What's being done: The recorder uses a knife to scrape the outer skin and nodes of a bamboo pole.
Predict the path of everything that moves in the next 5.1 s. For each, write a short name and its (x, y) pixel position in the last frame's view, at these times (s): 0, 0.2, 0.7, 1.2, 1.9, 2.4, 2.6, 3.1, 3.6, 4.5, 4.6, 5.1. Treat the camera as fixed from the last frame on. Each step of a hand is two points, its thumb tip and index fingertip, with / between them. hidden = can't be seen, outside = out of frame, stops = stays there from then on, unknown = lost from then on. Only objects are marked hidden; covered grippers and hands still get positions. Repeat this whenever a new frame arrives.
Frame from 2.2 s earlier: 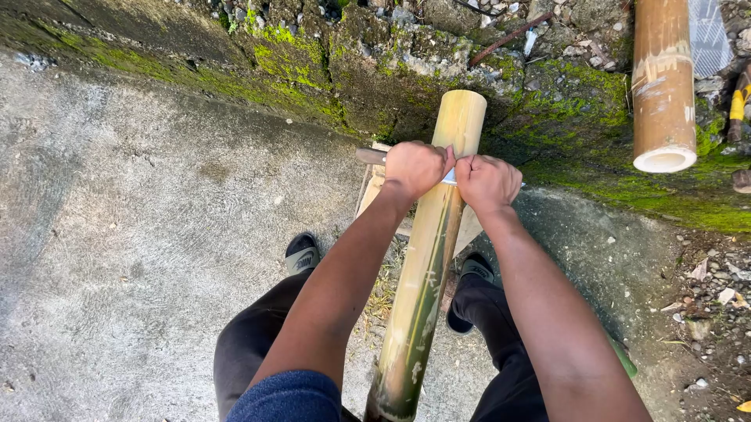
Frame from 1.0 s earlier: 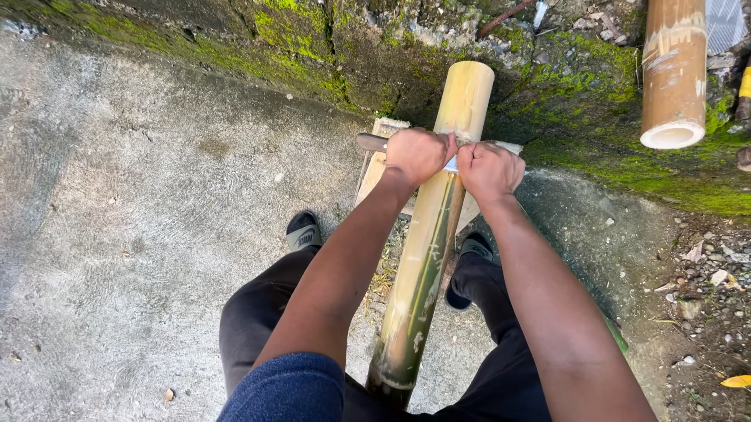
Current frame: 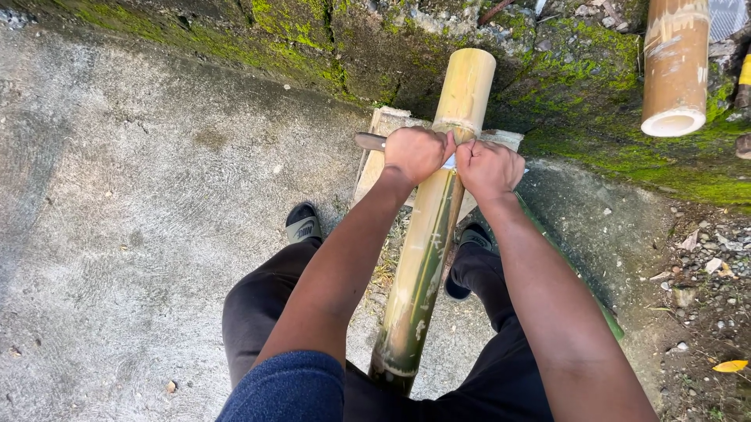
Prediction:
knife with wooden handle: (445, 159) (443, 166) (438, 192) (436, 212) (434, 223) (432, 235) (430, 245) (427, 261) (423, 277) (418, 311) (418, 313) (412, 342)
left hand: (453, 135)/(432, 154) (451, 141)/(430, 159) (445, 168)/(425, 184) (444, 189)/(423, 204) (441, 201)/(420, 216) (441, 213)/(420, 228) (438, 223)/(417, 237) (434, 240)/(414, 254) (432, 261)/(409, 268) (422, 293)/(405, 302) (420, 295)/(405, 303) (414, 325)/(397, 328)
right hand: (470, 140)/(472, 156) (466, 148)/(469, 164) (461, 173)/(464, 190) (460, 195)/(462, 213) (457, 205)/(459, 222) (458, 219)/(459, 234) (456, 228)/(458, 241) (450, 248)/(454, 259) (446, 263)/(452, 277) (442, 297)/(445, 310) (442, 299)/(445, 312) (432, 329)/(437, 344)

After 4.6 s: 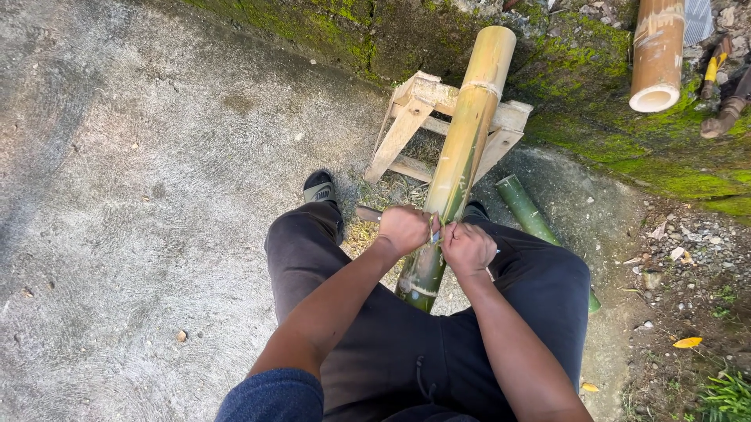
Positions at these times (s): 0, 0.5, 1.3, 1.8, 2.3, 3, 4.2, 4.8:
knife with wooden handle: (431, 234) (424, 260) (433, 207) (471, 104) (473, 74) (474, 74) (453, 153) (445, 157)
left hand: (434, 219)/(419, 227) (426, 245)/(410, 250) (417, 211)/(414, 206) (475, 106)/(461, 99) (478, 78)/(462, 69) (482, 77)/(462, 69) (466, 144)/(438, 155) (455, 162)/(438, 151)
right hand: (453, 221)/(454, 235) (443, 246)/(446, 262) (447, 225)/(455, 212) (491, 112)/(504, 114) (493, 83)/(505, 82) (489, 82)/(501, 77) (459, 161)/(473, 158) (472, 142)/(478, 156)

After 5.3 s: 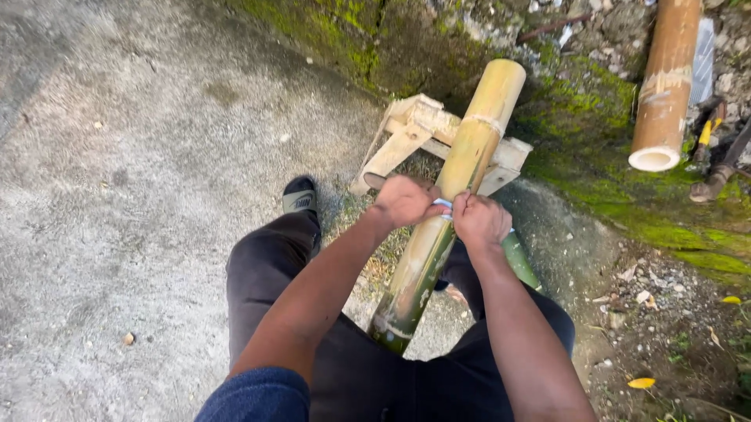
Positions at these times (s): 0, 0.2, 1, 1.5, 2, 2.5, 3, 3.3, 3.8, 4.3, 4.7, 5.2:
knife with wooden handle: (440, 205) (437, 209) (434, 215) (427, 234) (411, 265) (414, 269) (441, 202) (438, 206) (434, 213) (432, 217) (428, 221) (428, 225)
left hand: (449, 217)/(432, 202) (447, 220)/(430, 204) (443, 226)/(423, 210) (435, 245)/(416, 229) (417, 275)/(399, 260) (420, 280)/(400, 266) (442, 210)/(425, 191) (437, 220)/(416, 199) (436, 225)/(414, 206) (433, 231)/(409, 211) (430, 235)/(419, 209) (428, 239)/(408, 216)
right hand: (465, 191)/(466, 210) (462, 197)/(465, 213) (461, 203)/(460, 223) (453, 223)/(455, 239) (436, 254)/(437, 271) (442, 258)/(444, 276) (469, 186)/(470, 206) (465, 191)/(466, 211) (463, 199)/(464, 218) (462, 203)/(462, 221) (457, 206)/(459, 224) (456, 211)/(457, 229)

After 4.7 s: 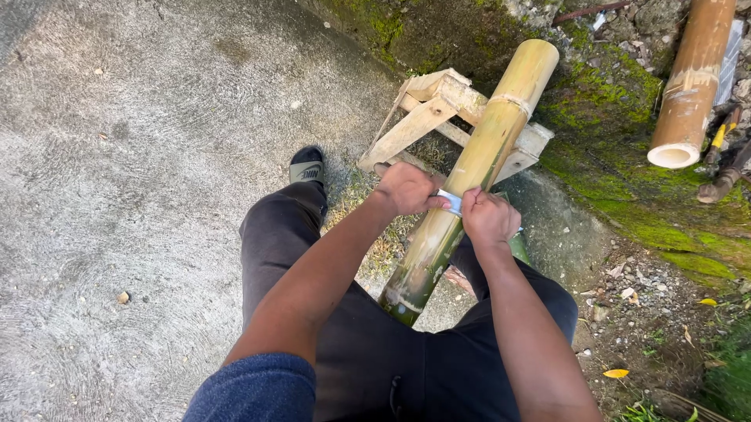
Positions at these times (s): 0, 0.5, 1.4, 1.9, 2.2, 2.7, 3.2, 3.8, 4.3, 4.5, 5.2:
knife with wooden handle: (446, 199) (445, 203) (440, 207) (425, 231) (437, 216) (431, 229) (431, 226) (424, 236) (425, 232) (424, 234) (421, 243)
left hand: (450, 212)/(438, 187) (446, 216)/(426, 193) (440, 219)/(428, 193) (423, 242)/(401, 221) (435, 230)/(406, 213) (428, 241)/(411, 220) (426, 238)/(403, 218) (420, 245)/(409, 222) (424, 241)/(407, 222) (422, 246)/(407, 223) (418, 251)/(397, 232)
right hand: (476, 186)/(475, 204) (475, 191)/(473, 210) (471, 195)/(469, 214) (454, 219)/(452, 240) (470, 201)/(468, 225) (462, 215)/(460, 235) (462, 213)/(462, 231) (454, 223)/(452, 242) (456, 220)/(454, 239) (454, 221)/(453, 242) (452, 230)/(450, 249)

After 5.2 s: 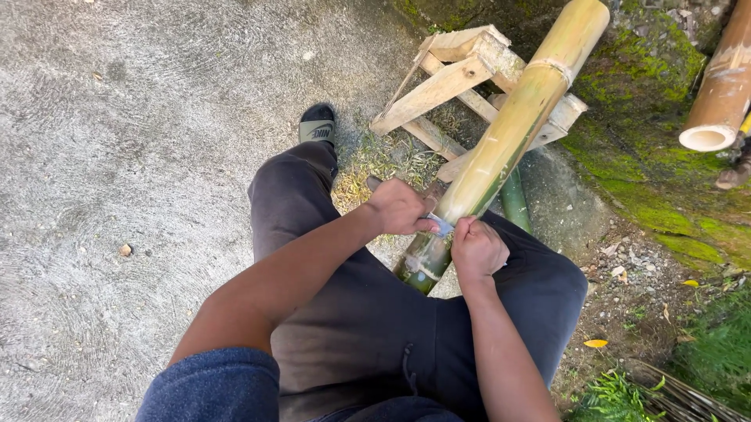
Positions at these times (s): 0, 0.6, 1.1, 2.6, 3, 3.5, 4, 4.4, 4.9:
knife with wooden handle: (438, 224) (444, 202) (438, 219) (441, 224) (448, 211) (441, 224) (441, 229) (437, 231) (449, 207)
left hand: (435, 232)/(412, 209) (443, 210)/(425, 191) (435, 227)/(427, 204) (440, 232)/(420, 209) (449, 220)/(432, 195) (443, 231)/(440, 191) (440, 235)/(421, 212) (440, 238)/(417, 220) (448, 216)/(427, 196)
right hand: (473, 213)/(467, 232) (477, 189)/(475, 210) (471, 207)/(468, 229) (476, 214)/(473, 233) (485, 200)/(481, 220) (477, 214)/(473, 231) (475, 217)/(472, 235) (473, 219)/(469, 238) (486, 195)/(481, 214)

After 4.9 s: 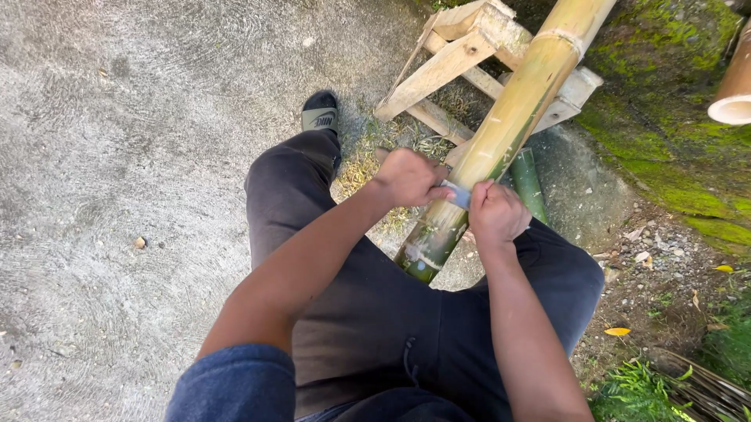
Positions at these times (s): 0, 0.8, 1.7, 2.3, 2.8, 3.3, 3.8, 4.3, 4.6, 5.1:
knife with wooden handle: (452, 192) (441, 206) (442, 187) (438, 199) (436, 200) (435, 211) (436, 210) (432, 192) (452, 108) (561, 146)
left hand: (450, 202)/(429, 182) (437, 211)/(434, 175) (439, 198)/(417, 182) (435, 209)/(427, 190) (435, 208)/(425, 194) (431, 215)/(425, 188) (431, 218)/(434, 179) (424, 206)/(402, 192) (446, 133)/(439, 154) (534, 190)/(543, 156)
right hand: (490, 178)/(486, 198) (473, 193)/(473, 212) (474, 172)/(476, 193) (468, 183)/(470, 203) (467, 188)/(469, 206) (465, 200)/(465, 220) (467, 200)/(466, 217) (493, 192)/(508, 187) (507, 194)/(504, 188) (531, 171)/(509, 168)

